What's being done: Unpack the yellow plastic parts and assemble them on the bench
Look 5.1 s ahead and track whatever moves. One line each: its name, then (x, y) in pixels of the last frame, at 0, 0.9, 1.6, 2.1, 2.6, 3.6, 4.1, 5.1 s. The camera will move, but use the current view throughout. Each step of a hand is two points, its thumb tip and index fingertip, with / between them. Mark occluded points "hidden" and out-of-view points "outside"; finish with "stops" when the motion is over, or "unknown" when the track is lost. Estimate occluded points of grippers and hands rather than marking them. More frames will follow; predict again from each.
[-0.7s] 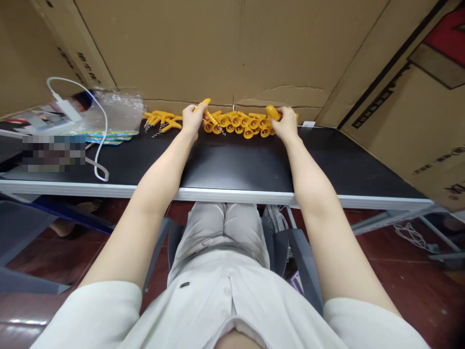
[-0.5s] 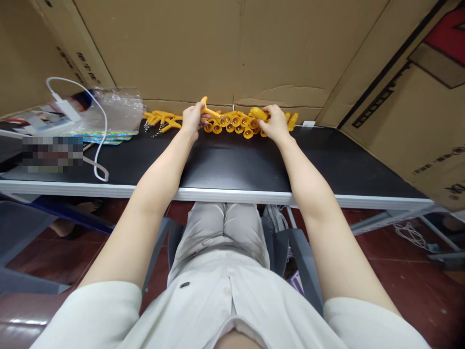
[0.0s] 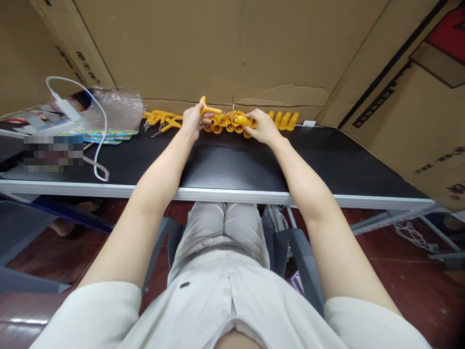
yellow T-handle corkscrew: (211, 110) (222, 118) (223, 120) stops
left hand: (200, 101)/(205, 106) (222, 124)/(219, 102) (219, 128)/(220, 117) (219, 128)/(218, 117) (224, 129)/(219, 117) (223, 126)/(221, 118) (223, 128)/(221, 118) (231, 126)/(225, 118)
right hand: (240, 127)/(240, 120) (239, 125)/(243, 113) (244, 99)/(247, 121) (241, 111)/(247, 122) (242, 111)/(245, 120) (243, 105)/(246, 124) (241, 109)/(247, 123) (241, 102)/(245, 121)

